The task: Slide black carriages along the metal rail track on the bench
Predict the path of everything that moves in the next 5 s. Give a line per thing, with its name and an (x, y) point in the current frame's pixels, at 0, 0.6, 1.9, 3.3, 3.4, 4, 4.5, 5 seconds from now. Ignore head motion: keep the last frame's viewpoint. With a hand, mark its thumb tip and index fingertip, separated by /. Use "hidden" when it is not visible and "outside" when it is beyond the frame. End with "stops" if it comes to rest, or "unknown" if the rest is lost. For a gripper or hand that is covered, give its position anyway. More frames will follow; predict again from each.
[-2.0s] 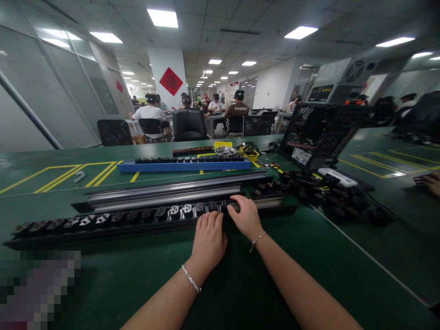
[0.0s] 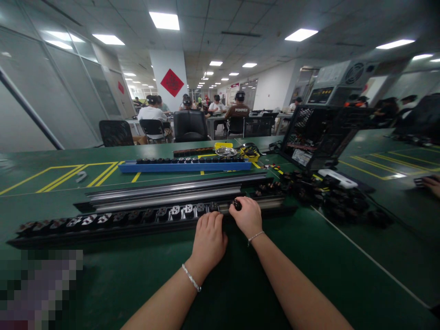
black plastic carriage: (237, 204) (242, 204) (246, 203) (250, 203) (250, 203) (253, 202) (254, 201) (256, 201)
right hand: (234, 205)/(233, 203) (238, 204)/(237, 202) (243, 204)/(242, 202) (246, 205)/(248, 200) (247, 205)/(248, 200) (249, 204)/(251, 197) (251, 204)/(252, 196) (254, 204)/(254, 196)

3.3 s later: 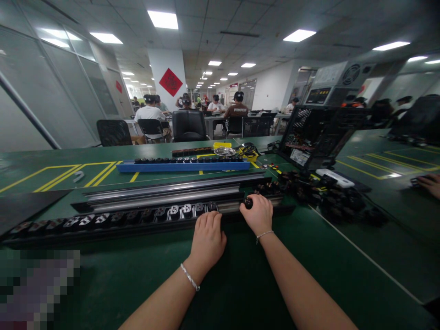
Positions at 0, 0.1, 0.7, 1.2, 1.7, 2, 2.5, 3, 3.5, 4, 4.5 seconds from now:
black plastic carriage: (248, 203) (249, 203) (251, 202) (253, 201) (255, 201) (256, 201) (258, 200) (261, 199) (264, 199) (267, 199) (268, 200)
right hand: (245, 204)/(247, 199) (245, 204)/(247, 199) (248, 204)/(249, 197) (250, 204)/(251, 196) (252, 204)/(252, 195) (254, 203)/(253, 195) (256, 203)/(255, 195) (259, 203)/(258, 195) (262, 203)/(262, 195) (264, 203)/(265, 194) (266, 202)/(266, 194)

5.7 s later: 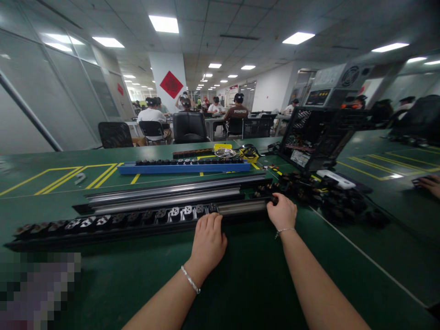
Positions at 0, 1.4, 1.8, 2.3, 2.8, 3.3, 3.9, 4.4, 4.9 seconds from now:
black plastic carriage: (275, 200) (281, 199) (283, 200) (286, 199) (289, 199) (290, 199) (291, 199) (297, 198) (300, 199)
right hand: (272, 203)/(273, 195) (278, 202)/(278, 195) (280, 202)/(281, 195) (281, 201)/(285, 195) (284, 201)/(287, 196) (286, 201)/(289, 195) (286, 201)/(289, 195) (292, 201)/(295, 195) (294, 200)/(295, 195)

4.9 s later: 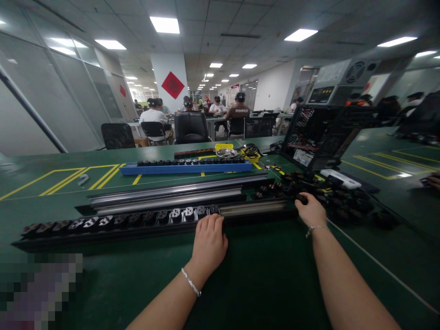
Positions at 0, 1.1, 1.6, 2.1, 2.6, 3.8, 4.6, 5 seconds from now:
black plastic carriage: (214, 210) (214, 210) (214, 210) (214, 210) (215, 208) (224, 209) (227, 209) (231, 208)
left hand: (221, 233)/(225, 219) (222, 233)/(226, 219) (223, 233)/(226, 220) (206, 227)/(208, 213) (202, 220)/(198, 206) (201, 221)/(199, 205) (211, 236)/(217, 218) (210, 236)/(217, 218)
right hand: (297, 200)/(298, 195) (297, 198)/(300, 194) (294, 195)/(295, 186) (268, 202)/(264, 195) (211, 210)/(215, 202) (220, 210)/(221, 203) (224, 209)/(226, 203) (228, 209)/(230, 203)

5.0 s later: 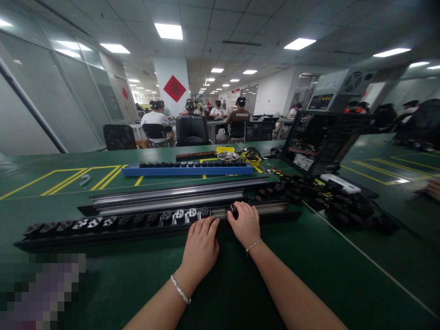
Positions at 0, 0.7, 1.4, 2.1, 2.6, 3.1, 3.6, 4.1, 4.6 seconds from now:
black plastic carriage: (234, 211) (239, 210) (242, 212) (248, 211) (251, 210) (255, 209) (258, 208) (262, 208) (264, 207)
right hand: (231, 211)/(232, 205) (237, 211)/(237, 205) (238, 212)/(240, 206) (244, 211)/(246, 206) (248, 211)/(250, 205) (252, 210)/(254, 205) (255, 210)/(256, 205) (258, 209)/(260, 205) (260, 209)/(262, 205)

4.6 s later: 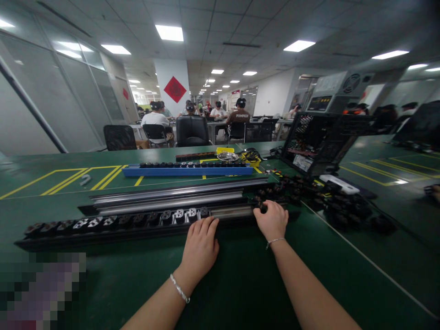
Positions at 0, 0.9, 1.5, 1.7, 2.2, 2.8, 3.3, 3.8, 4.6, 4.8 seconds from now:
black plastic carriage: (263, 207) (270, 207) (273, 207) (275, 207) (278, 207) (279, 207) (281, 207) (282, 207) (288, 206) (289, 206)
right hand: (259, 209)/(261, 205) (265, 208)/(267, 204) (269, 208)/(272, 204) (270, 208)/(274, 204) (272, 208)/(276, 203) (275, 207)/(278, 203) (276, 207)/(279, 203) (278, 207)/(281, 203) (284, 208)/(288, 203) (284, 208)/(287, 203)

